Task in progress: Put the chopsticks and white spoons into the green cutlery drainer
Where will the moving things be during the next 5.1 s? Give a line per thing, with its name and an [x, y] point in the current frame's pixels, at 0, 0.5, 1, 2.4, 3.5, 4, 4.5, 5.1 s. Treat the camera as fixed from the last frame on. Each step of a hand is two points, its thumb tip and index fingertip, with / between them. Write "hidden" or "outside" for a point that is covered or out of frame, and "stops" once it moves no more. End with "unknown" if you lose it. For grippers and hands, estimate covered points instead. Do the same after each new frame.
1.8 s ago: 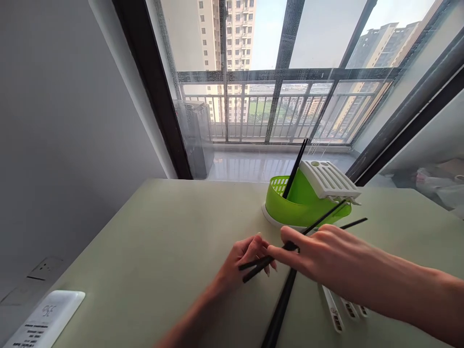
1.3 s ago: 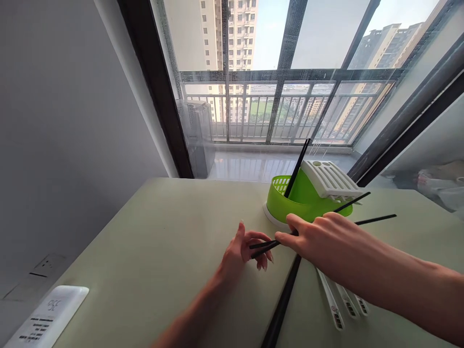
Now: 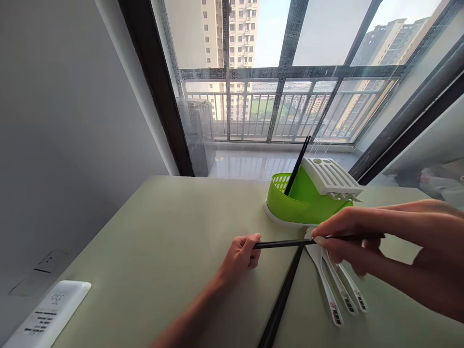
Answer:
pair of black chopsticks: [308, 242] [306, 193] [304, 163] [295, 167] stops
pair of black chopsticks: [283, 296] [283, 296] [283, 296] [283, 296] [287, 249] [304, 242] [296, 238] [292, 236]
left hand: [260, 233]/[249, 255] [248, 221]/[253, 232] [256, 226]/[253, 233] [260, 228]/[258, 236] [277, 246]/[281, 257] [272, 249]/[277, 266] [281, 256]/[289, 271] [282, 256]/[293, 261]

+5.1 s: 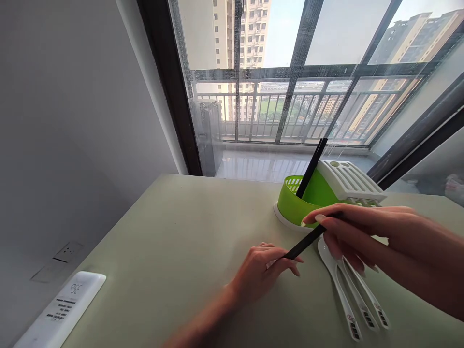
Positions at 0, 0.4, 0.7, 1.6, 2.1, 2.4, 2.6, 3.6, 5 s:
pair of black chopsticks: [308, 240] [307, 242] [318, 238] [310, 173] [311, 168] [311, 168] [311, 168] hidden hidden
white spoon: [339, 286] [339, 286] [339, 286] [339, 286] [339, 286] [339, 286] [339, 286] [305, 260] [355, 169]
left hand: [296, 259]/[306, 266] [298, 262]/[308, 270] [298, 267]/[301, 246] [267, 235]/[263, 227] [270, 234]/[267, 231] [271, 235]/[269, 233] [272, 235]/[270, 235] [280, 243]/[283, 253] [274, 233]/[273, 238]
right hand: [323, 229]/[336, 255] [323, 232]/[331, 253] [351, 223]/[346, 229] [318, 160]/[319, 171] [334, 177]/[331, 172] unknown

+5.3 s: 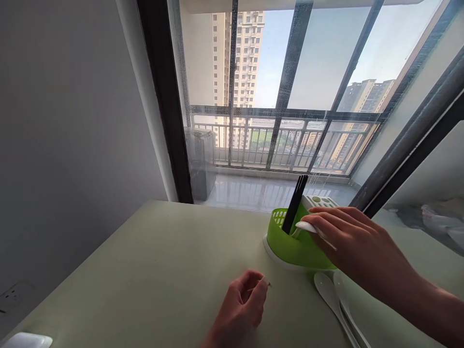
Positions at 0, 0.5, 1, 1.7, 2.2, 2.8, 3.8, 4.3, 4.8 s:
white spoon: [304, 228] [304, 239] [308, 231] stops
white spoon: [336, 309] [336, 309] [336, 309] [342, 310] [323, 318] [316, 227] [294, 215] [289, 222] [290, 220]
left hand: [269, 277]/[267, 289] [270, 277]/[268, 293] [270, 277]/[266, 291] [328, 287]/[308, 276] [319, 286]/[310, 292] [287, 205]/[273, 199] [289, 211]/[287, 212] [279, 222]/[288, 216] [343, 302]/[323, 278]
right hand: [312, 230]/[305, 225] [315, 239]/[302, 240] [363, 297]/[352, 279] [349, 285]/[352, 298] [347, 285]/[352, 300] [344, 285]/[345, 297] [342, 283]/[347, 298] [343, 284]/[348, 299] [346, 283]/[352, 300]

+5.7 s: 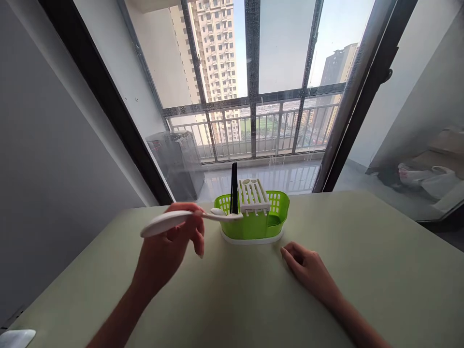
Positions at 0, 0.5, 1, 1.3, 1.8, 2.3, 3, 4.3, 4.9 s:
white spoon: [187, 216] [202, 193] [206, 198] [214, 201] [286, 194] stops
green cutlery drainer: [252, 215] [252, 215] [252, 215] [252, 215] [252, 215] [279, 206] [318, 201] [315, 207] [315, 207]
left hand: [200, 213]/[201, 218] [209, 193]/[209, 192] [221, 196]/[218, 204] [222, 197]/[221, 202] [220, 233]/[216, 214] [268, 230]/[250, 213] [302, 231]/[279, 203] [185, 274]/[191, 265] [189, 275]/[195, 269]
right hand: [281, 250]/[290, 264] [280, 250]/[289, 264] [279, 250]/[287, 262] [279, 250]/[287, 263] [279, 250]/[289, 263] [281, 251]/[284, 261] [285, 242]/[290, 257] [293, 258]/[297, 267] [294, 257]/[299, 268]

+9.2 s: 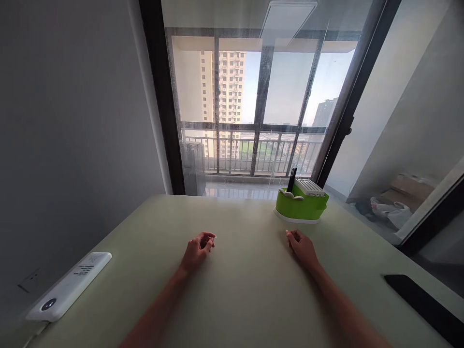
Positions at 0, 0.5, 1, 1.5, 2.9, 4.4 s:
green cutlery drainer: [302, 202] [302, 202] [302, 202] [302, 202] [300, 204] [272, 219]
right hand: [286, 231]/[289, 241] [286, 231]/[289, 241] [286, 230]/[288, 240] [286, 231]/[289, 241] [305, 198]/[309, 188] [269, 201]/[277, 192]

